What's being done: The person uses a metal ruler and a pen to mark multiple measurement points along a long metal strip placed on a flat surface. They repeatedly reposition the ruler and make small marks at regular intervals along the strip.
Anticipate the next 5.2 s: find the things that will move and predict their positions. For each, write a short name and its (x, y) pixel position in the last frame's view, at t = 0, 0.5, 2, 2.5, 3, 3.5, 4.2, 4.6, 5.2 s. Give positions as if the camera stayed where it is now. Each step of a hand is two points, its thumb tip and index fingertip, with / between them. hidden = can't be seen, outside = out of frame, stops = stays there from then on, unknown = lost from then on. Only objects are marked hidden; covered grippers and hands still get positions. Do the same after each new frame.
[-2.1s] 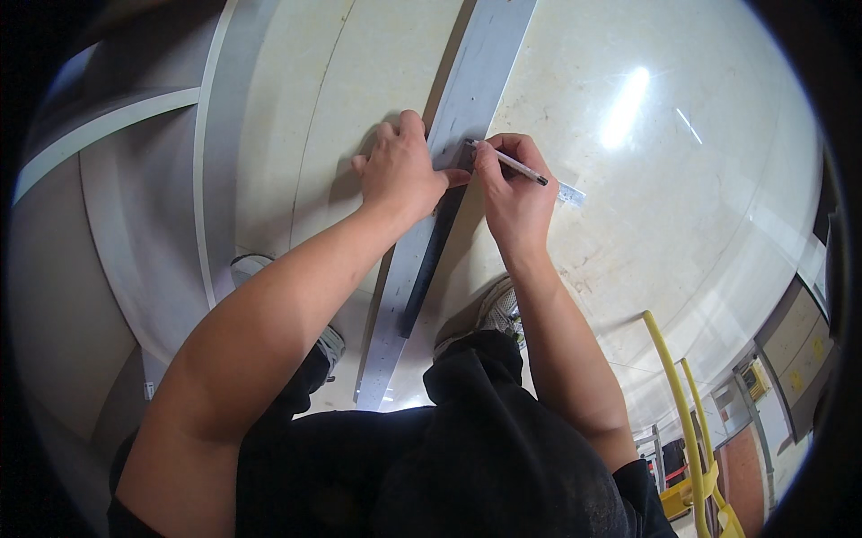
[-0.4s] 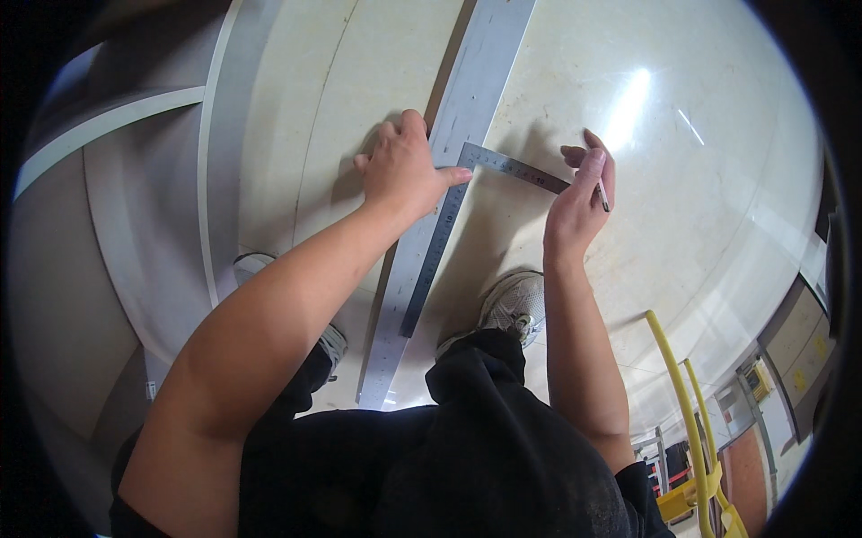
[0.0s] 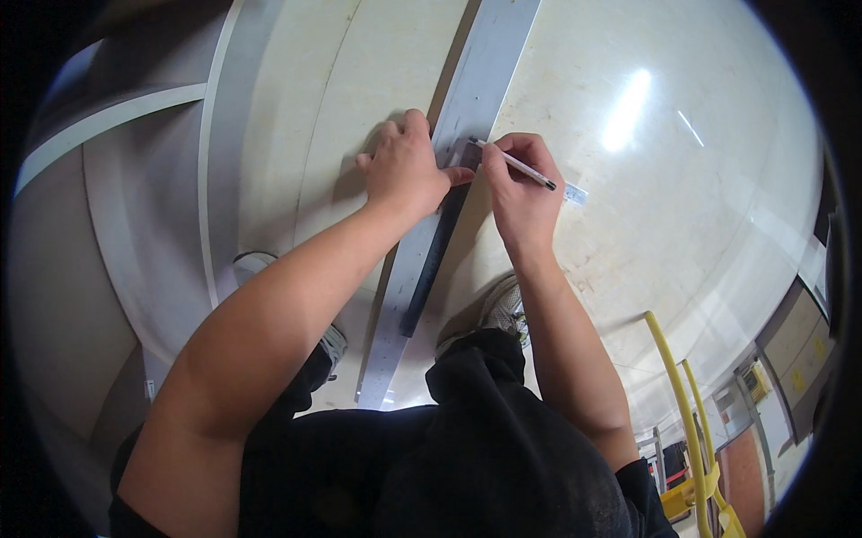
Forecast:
white pen with black ends: (517, 164) (552, 167) (515, 157) (514, 156) (569, 160) (535, 167) (601, 186) (534, 183) (536, 176)
L-shaped metal square ruler: (453, 206) (451, 207) (453, 205) (453, 205) (454, 206) (452, 206) (536, 228) (471, 218) (458, 227)
left hand: (465, 175)/(417, 133) (463, 175)/(417, 134) (463, 175)/(417, 134) (463, 175)/(417, 134) (463, 175)/(417, 133) (458, 171)/(418, 134) (470, 191)/(435, 122) (447, 139)/(418, 97) (462, 213)/(437, 185)
right hand: (490, 147)/(496, 150) (533, 142)/(535, 146) (491, 140)/(498, 148) (490, 141)/(498, 148) (552, 138)/(549, 136) (516, 164)/(523, 161) (606, 159)/(586, 181) (521, 148)/(522, 175) (511, 162)/(526, 164)

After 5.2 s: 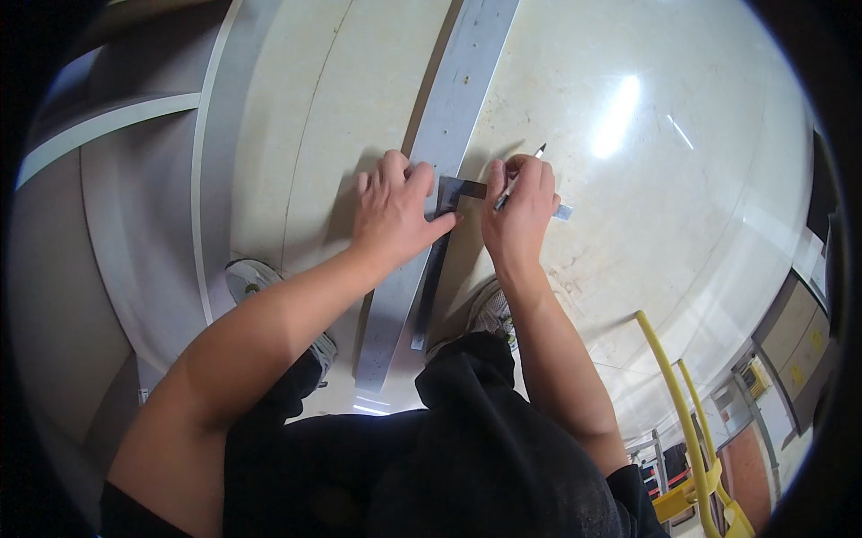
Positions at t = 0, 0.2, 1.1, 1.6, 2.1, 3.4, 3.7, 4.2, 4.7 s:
white pen with black ends: (519, 179) (527, 194) (532, 208) (528, 209) (529, 210) (480, 189) stops
left hand: (447, 218)/(422, 190) (446, 215)/(426, 193) (445, 203)/(406, 176) (442, 199)/(402, 167) (435, 190)/(396, 166) stops
right hand: (494, 166)/(508, 168) (495, 189)/(512, 180) (511, 211)/(513, 194) (506, 210)/(511, 190) (506, 211)/(509, 192) (463, 200)/(467, 180) stops

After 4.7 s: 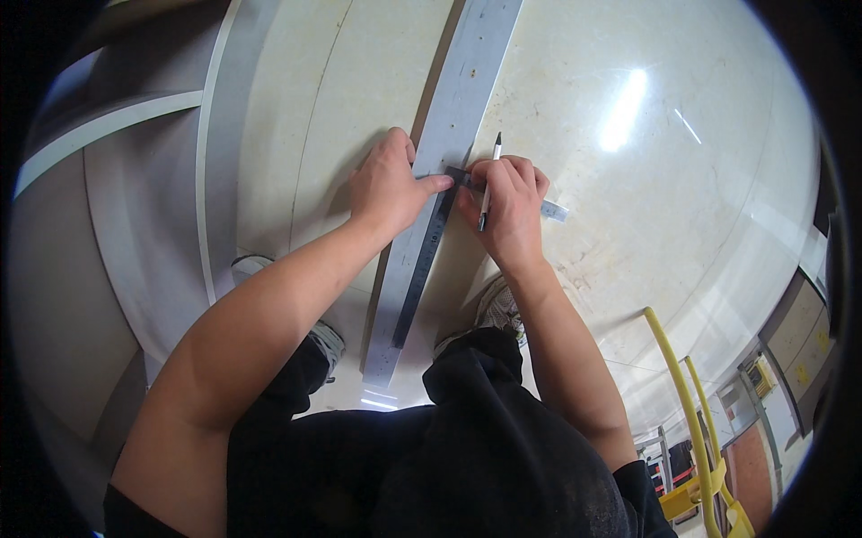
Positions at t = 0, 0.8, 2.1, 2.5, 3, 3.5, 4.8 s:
white pen with black ends: (490, 183) (541, 188) (489, 187) (489, 187) (490, 186) (595, 195) (489, 193)
right hand: (470, 194)/(477, 177) (524, 168)/(517, 142) (461, 174)/(471, 172) (460, 172)/(470, 171) (460, 171)/(470, 171) (587, 167)/(579, 154) (465, 174)/(472, 175)

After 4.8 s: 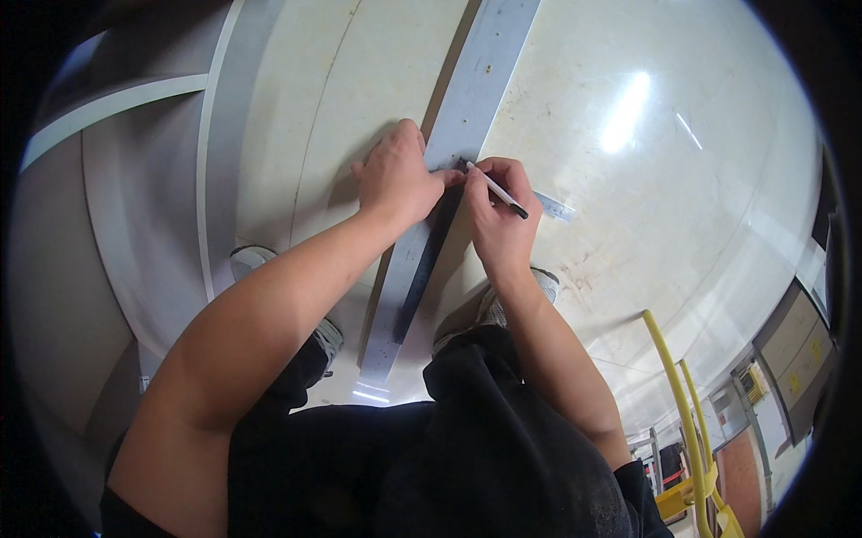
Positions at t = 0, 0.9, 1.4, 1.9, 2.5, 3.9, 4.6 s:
white pen with black ends: (497, 190) (497, 188) (576, 185) (529, 200) (563, 190) (549, 179) (554, 184)
L-shaped metal square ruler: (442, 222) (441, 222) (441, 223) (463, 230) (490, 213) (443, 207) (443, 208)
left hand: (453, 174)/(412, 153) (451, 174)/(412, 154) (455, 177)/(412, 154) (436, 218)/(403, 179) (457, 215)/(422, 157) (450, 161)/(423, 117) (451, 160)/(422, 119)
right hand: (474, 170)/(480, 171) (473, 169)/(480, 170) (558, 163)/(561, 155) (495, 184)/(515, 199) (546, 168)/(543, 181) (525, 164)/(532, 155) (518, 194)/(535, 173)

